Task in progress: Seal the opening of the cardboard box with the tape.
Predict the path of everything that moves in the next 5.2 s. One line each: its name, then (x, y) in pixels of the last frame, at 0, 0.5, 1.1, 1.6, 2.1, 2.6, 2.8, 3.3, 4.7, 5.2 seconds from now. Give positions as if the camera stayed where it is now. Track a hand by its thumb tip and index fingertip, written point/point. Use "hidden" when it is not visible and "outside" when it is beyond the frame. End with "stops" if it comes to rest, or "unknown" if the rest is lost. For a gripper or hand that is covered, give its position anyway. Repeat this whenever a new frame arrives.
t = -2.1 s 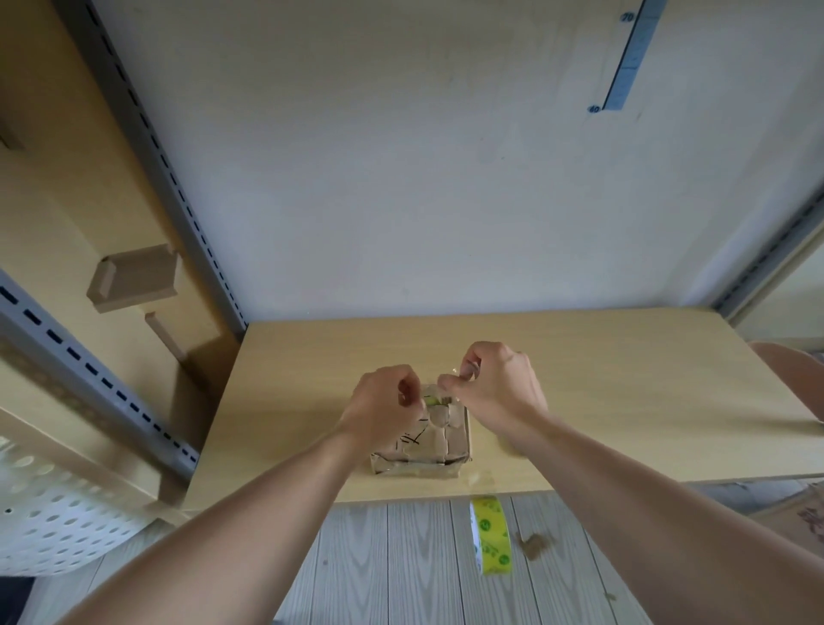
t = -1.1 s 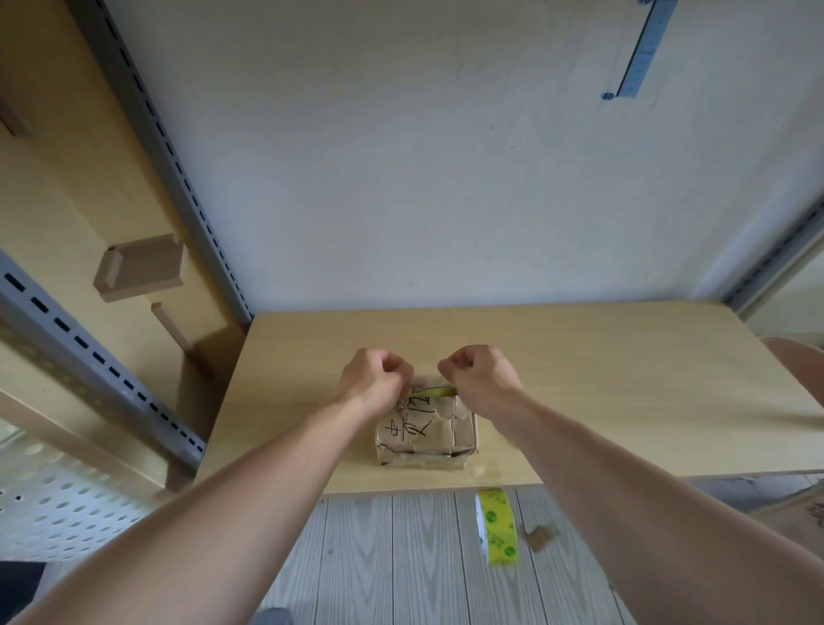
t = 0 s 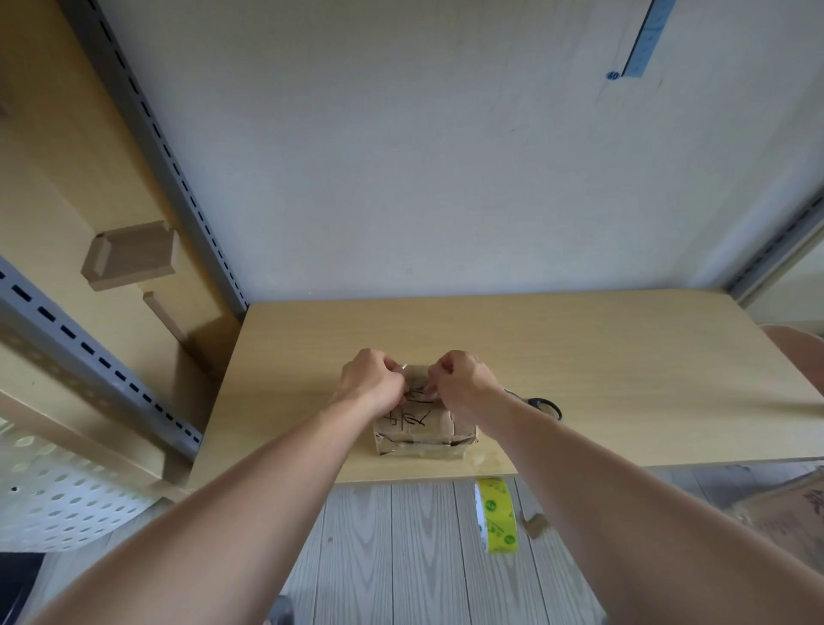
left hand: (397, 373)/(403, 374) (387, 372)/(398, 376) (393, 382)/(396, 394) (400, 377)/(391, 388) (405, 381)/(386, 390) (403, 381)/(384, 390) (404, 380)/(383, 387) (401, 383)/(375, 401) (407, 375)/(376, 363) (395, 374)/(375, 360)
right hand: (435, 363)/(431, 373) (431, 362)/(433, 375) (440, 373)/(442, 379) (438, 374)/(449, 384) (442, 372)/(454, 378) (438, 372)/(454, 380) (437, 371)/(456, 381) (433, 375)/(462, 374) (441, 372)/(466, 383) (454, 376)/(461, 368)

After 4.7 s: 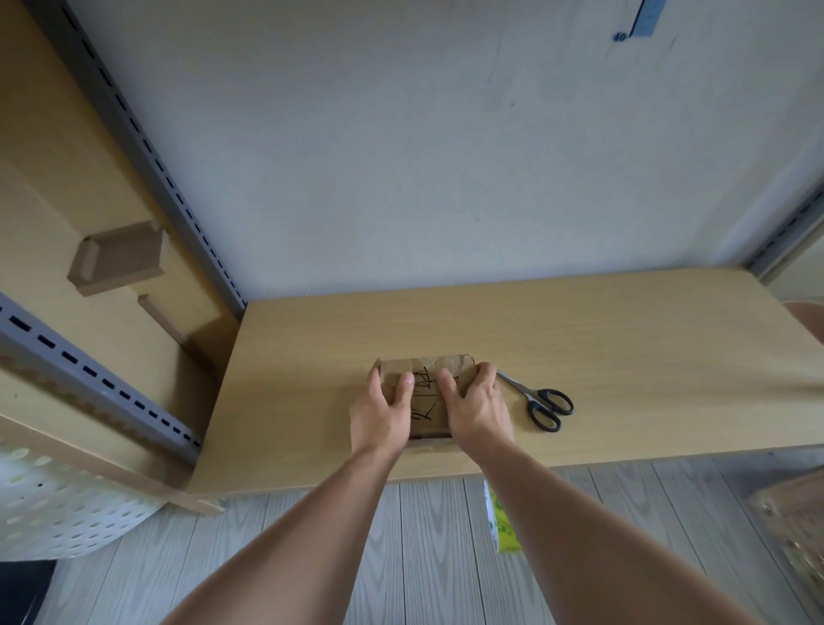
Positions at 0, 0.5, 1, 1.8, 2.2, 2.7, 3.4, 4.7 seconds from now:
left hand: (408, 371)/(376, 360) (395, 370)/(375, 356) (417, 370)/(381, 362) (400, 367)/(386, 372) (408, 368)/(378, 363) (388, 369)/(381, 370) (393, 371)/(375, 363) (412, 428)/(367, 379)
right hand: (443, 366)/(470, 376) (458, 370)/(465, 361) (424, 363)/(458, 368) (452, 359)/(462, 366) (437, 364)/(464, 365) (459, 362)/(468, 365) (445, 366)/(467, 365) (483, 399)/(486, 398)

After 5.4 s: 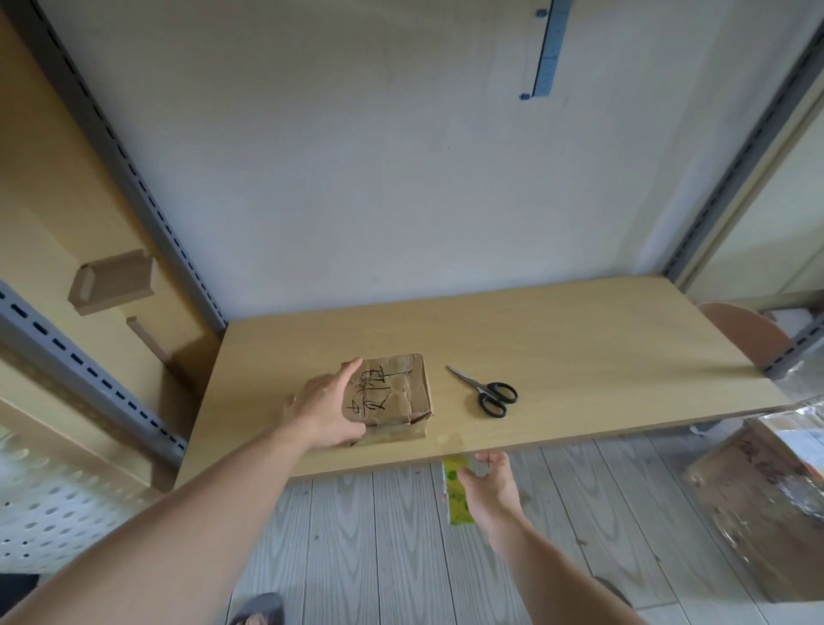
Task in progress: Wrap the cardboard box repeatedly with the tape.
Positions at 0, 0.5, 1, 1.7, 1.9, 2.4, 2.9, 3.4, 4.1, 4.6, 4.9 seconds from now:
yellow-green roll of tape: (460, 491) (463, 493) (460, 490) (464, 484) (469, 468) (469, 392) (462, 382) (422, 376) (402, 352) (418, 357) (437, 359)
left hand: (366, 429)/(356, 354) (383, 430)/(356, 354) (391, 401)/(338, 354) (420, 410)/(428, 426) (414, 403)/(426, 418) (430, 341)/(433, 384) (424, 363)/(421, 368) (378, 346)/(378, 362) (348, 342)/(347, 346) (337, 354)/(334, 357) (332, 360)/(329, 360)
right hand: (464, 466)/(476, 462) (466, 465)/(455, 469) (470, 448)/(461, 465) (466, 441)/(467, 455) (467, 427)/(466, 442) (468, 344)/(438, 352) (447, 338)/(417, 353) (406, 337)/(382, 336) (383, 331)/(408, 348) (381, 338)/(421, 352) (406, 338)/(447, 352)

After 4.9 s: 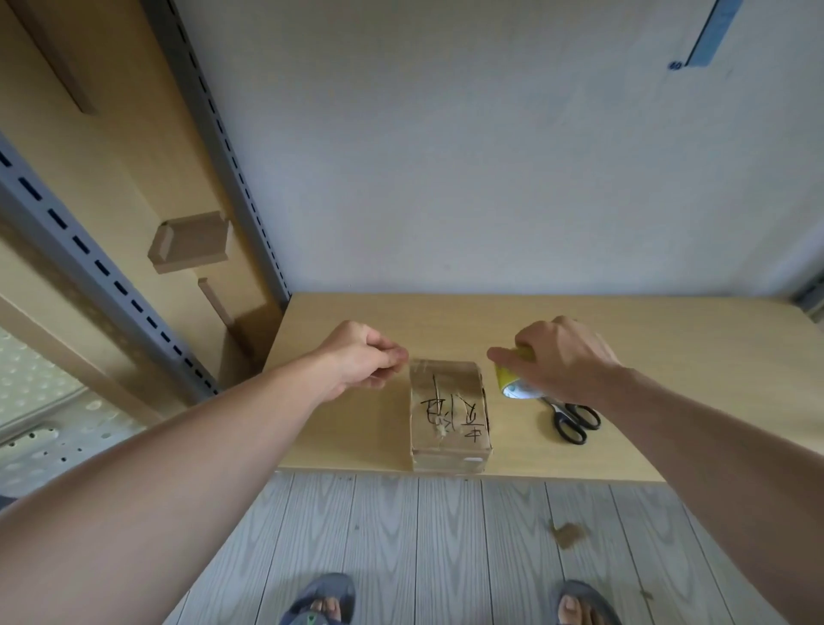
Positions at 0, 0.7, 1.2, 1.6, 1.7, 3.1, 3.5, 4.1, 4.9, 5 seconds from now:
yellow-green roll of tape: (521, 372) (521, 373) (505, 372) (506, 374) (507, 374) (503, 388) (503, 383) (512, 368) (500, 381) (504, 382)
left hand: (403, 356)/(400, 355) (407, 354)/(406, 357) (392, 364)/(393, 361) (393, 371)/(395, 369) (394, 372)/(397, 370) (395, 373)/(396, 352) (477, 396)/(439, 353) (474, 398)/(437, 364) (513, 408)/(451, 342) (512, 422)/(459, 351)
right hand: (491, 345)/(537, 367) (506, 348)/(539, 366) (489, 351)/(524, 366) (491, 351)/(524, 367) (492, 352)/(526, 367) (485, 363)/(516, 382) (490, 362)/(517, 381) (494, 350)/(525, 363) (487, 368)/(515, 381) (487, 368)/(514, 380)

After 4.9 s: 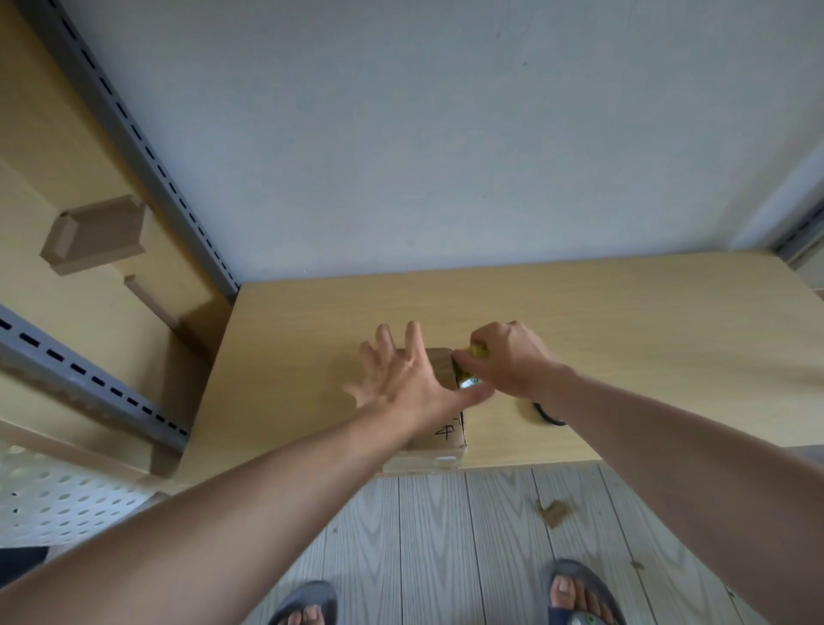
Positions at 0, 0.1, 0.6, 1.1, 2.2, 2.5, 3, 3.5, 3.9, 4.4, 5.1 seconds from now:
small cardboard box: (422, 411) (422, 409) (430, 401) (415, 404) (409, 404) (408, 406) (422, 395) (408, 392) stops
yellow-green roll of tape: (472, 366) (477, 366) (465, 324) (448, 327) (470, 357) (466, 356) (445, 321) (472, 336) (483, 350) (467, 363) (453, 339)
left hand: (488, 396)/(416, 327) (488, 411)/(426, 336) (447, 385)/(420, 331) (448, 387)/(414, 349) (437, 388)/(407, 343) (466, 409)/(421, 363) (437, 360)/(411, 336) (428, 368)/(395, 346) (417, 373)/(388, 350) (407, 379)/(378, 353) (435, 378)/(401, 336)
right hand: (458, 352)/(489, 365) (458, 352)/(488, 363) (460, 281)/(482, 308) (440, 284)/(477, 308) (452, 329)/(488, 344) (449, 329)/(483, 344) (446, 274)/(467, 316) (461, 301)/(497, 320) (453, 330)/(492, 346) (434, 342)/(469, 359) (440, 298)/(470, 329)

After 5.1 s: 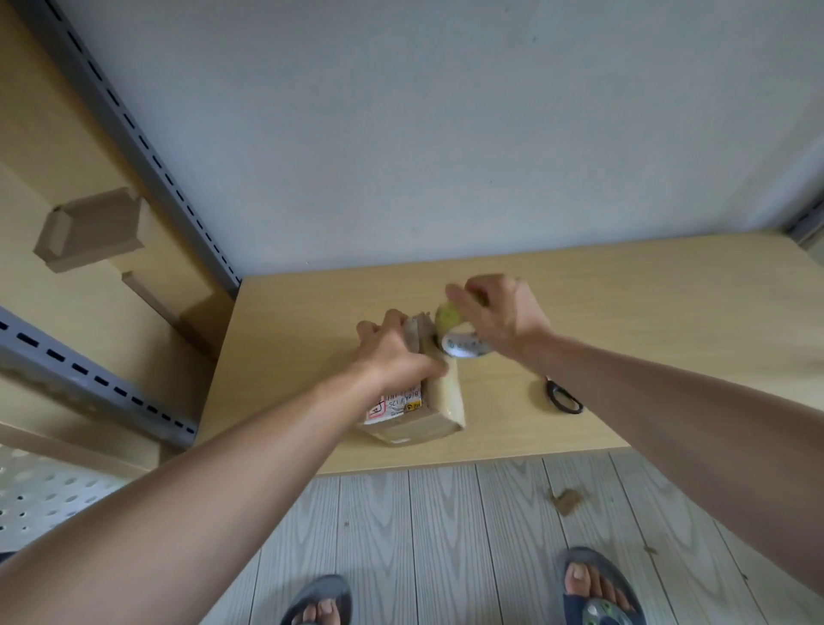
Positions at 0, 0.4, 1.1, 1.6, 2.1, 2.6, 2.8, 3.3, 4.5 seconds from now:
small cardboard box: (413, 384) (439, 387) (424, 386) (425, 385) (425, 388) (422, 385) (415, 385) (400, 388) (405, 391)
yellow-green roll of tape: (465, 329) (449, 309) (497, 333) (497, 353) (488, 357) (430, 322) (416, 326) (475, 330) (473, 363)
left hand: (447, 369)/(410, 327) (460, 373)/(435, 310) (443, 378)/(416, 326) (442, 378)/(417, 327) (478, 388)/(428, 322) (425, 376)/(409, 303) (411, 371)/(409, 326) (390, 379)/(386, 335) (463, 388)/(405, 326)
right hand: (450, 287)/(482, 318) (440, 253)/(468, 303) (476, 304)/(520, 321) (479, 325)/(514, 349) (466, 328)/(498, 352) (420, 272)/(456, 318) (408, 276)/(454, 317) (442, 305)/(487, 322) (447, 339)/(485, 355)

